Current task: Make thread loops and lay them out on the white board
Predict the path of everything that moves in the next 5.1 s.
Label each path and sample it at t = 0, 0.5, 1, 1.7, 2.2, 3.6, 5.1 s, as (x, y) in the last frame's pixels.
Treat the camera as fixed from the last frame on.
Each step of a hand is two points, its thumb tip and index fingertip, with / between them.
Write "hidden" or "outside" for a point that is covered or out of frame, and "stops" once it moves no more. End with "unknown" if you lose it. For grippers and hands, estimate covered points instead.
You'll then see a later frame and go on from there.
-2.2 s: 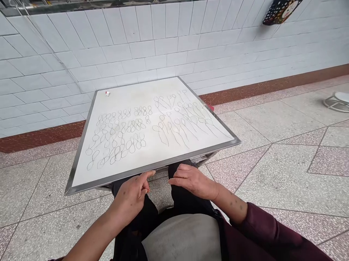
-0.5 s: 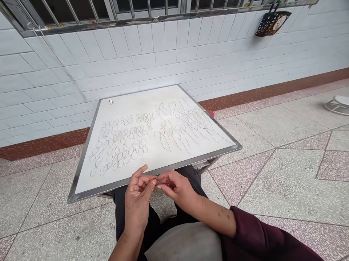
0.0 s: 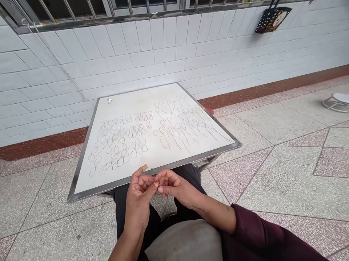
thin brown thread: (158, 185) (156, 178) (156, 182) (158, 184) (158, 182) (162, 180) (165, 195)
left hand: (158, 180)/(147, 166) (157, 179)/(150, 169) (153, 179)/(149, 168) (154, 181)/(147, 169) (158, 180)/(152, 169) (162, 182)/(159, 173) (166, 191)/(160, 172)
right hand: (158, 191)/(157, 182) (159, 185)/(161, 182) (160, 185)/(161, 183) (159, 184)/(161, 183) (158, 184)/(161, 182) (161, 171)/(162, 177) (163, 182)/(164, 192)

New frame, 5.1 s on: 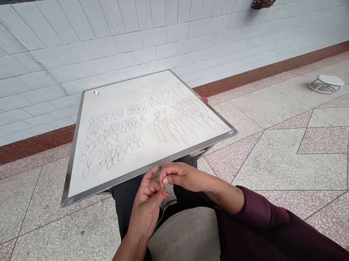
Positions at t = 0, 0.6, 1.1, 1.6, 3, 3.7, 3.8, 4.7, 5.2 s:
thin brown thread: (164, 193) (169, 199) (163, 193) (156, 188) (156, 186) (154, 178) (150, 177) (143, 173) (141, 168)
left hand: (166, 188)/(158, 168) (167, 196)/(157, 170) (159, 192)/(149, 171) (153, 191)/(141, 174) (159, 187)/(147, 169) (155, 182)/(141, 166) (149, 179)/(135, 166) (143, 175)/(131, 167) (142, 172)/(128, 167)
right hand: (161, 180)/(164, 190) (159, 188)/(162, 193) (158, 178)/(159, 186) (158, 175)/(152, 181) (155, 183)/(148, 181) (152, 177)/(151, 171) (151, 179)/(153, 174) (152, 185)/(149, 185) (151, 183)/(150, 185)

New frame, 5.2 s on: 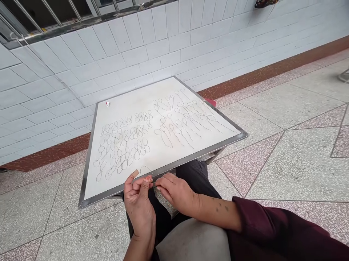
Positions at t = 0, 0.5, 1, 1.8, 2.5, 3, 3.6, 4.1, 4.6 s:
thin brown thread: (147, 173) (145, 171) (139, 167) (142, 170) (163, 182) (166, 181) stops
left hand: (147, 177)/(135, 172) (145, 175)/(134, 170) (139, 170)/(128, 166) (142, 175)/(132, 170) (159, 180)/(149, 172) (161, 180)/(153, 174) (162, 180)/(150, 169) (164, 182)/(154, 170) (166, 184)/(157, 172)
right hand: (158, 188)/(156, 189) (156, 188)/(159, 192) (159, 192)/(158, 195) (163, 191)/(162, 190) (165, 179)/(166, 178) (167, 175)/(168, 176) (164, 174)/(164, 175) (165, 174)/(165, 176) (165, 178)/(166, 178)

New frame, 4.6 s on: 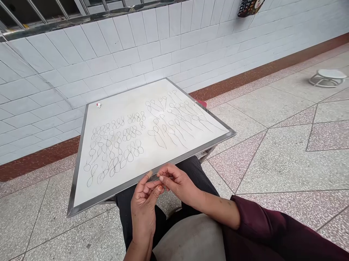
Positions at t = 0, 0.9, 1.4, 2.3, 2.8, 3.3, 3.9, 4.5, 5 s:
thin brown thread: (161, 183) (158, 184) (157, 184) (159, 188) (160, 189) (160, 189) (144, 183) (145, 181) (149, 181)
left hand: (160, 185)/(151, 173) (158, 186)/(151, 174) (156, 184)/(151, 175) (158, 188)/(153, 175) (160, 188)/(153, 176) (163, 191)/(150, 174) (141, 182)/(129, 173) (142, 180)/(131, 171) (147, 182)/(139, 173)
right hand: (159, 178)/(160, 178) (158, 180)/(159, 181) (157, 181)/(159, 181) (157, 183)/(156, 182) (159, 180)/(156, 182) (157, 181)/(155, 185) (153, 190)/(154, 192) (149, 182)/(147, 195) (148, 188)/(150, 194)

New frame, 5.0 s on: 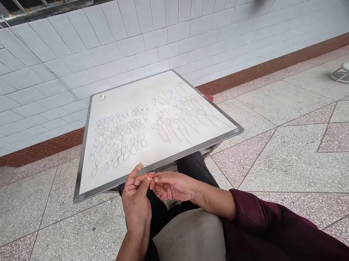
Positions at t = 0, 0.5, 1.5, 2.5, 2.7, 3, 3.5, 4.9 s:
thin brown thread: (152, 174) (152, 172) (154, 172) (146, 162) (148, 161) (152, 152) (153, 140) (155, 140)
left hand: (150, 174)/(142, 166) (150, 173)/(139, 164) (154, 174)/(148, 162) (144, 162)/(136, 156) (145, 160)/(138, 154) (150, 150)/(144, 147) (151, 158)/(149, 155) (151, 160)/(151, 158)
right hand: (150, 181)/(152, 186) (151, 176)/(152, 185) (158, 170)/(153, 172) (162, 176)/(157, 176) (162, 175)/(158, 175) (165, 165)/(162, 165) (162, 149)/(161, 152) (161, 152)/(159, 152)

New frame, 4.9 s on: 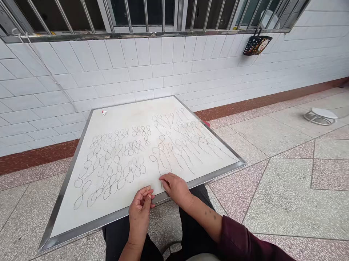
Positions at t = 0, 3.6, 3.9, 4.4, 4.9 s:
thin brown thread: hidden (144, 162) (143, 181) (146, 224) (150, 228)
left hand: (152, 192)/(150, 188) (120, 228)/(121, 217) (134, 198)/(127, 190) (144, 219)/(134, 206) (142, 223)/(131, 212)
right hand: (163, 181)/(160, 180) (152, 165)/(150, 166) (155, 178)/(155, 182) (158, 212)/(159, 215) (160, 229)/(160, 223)

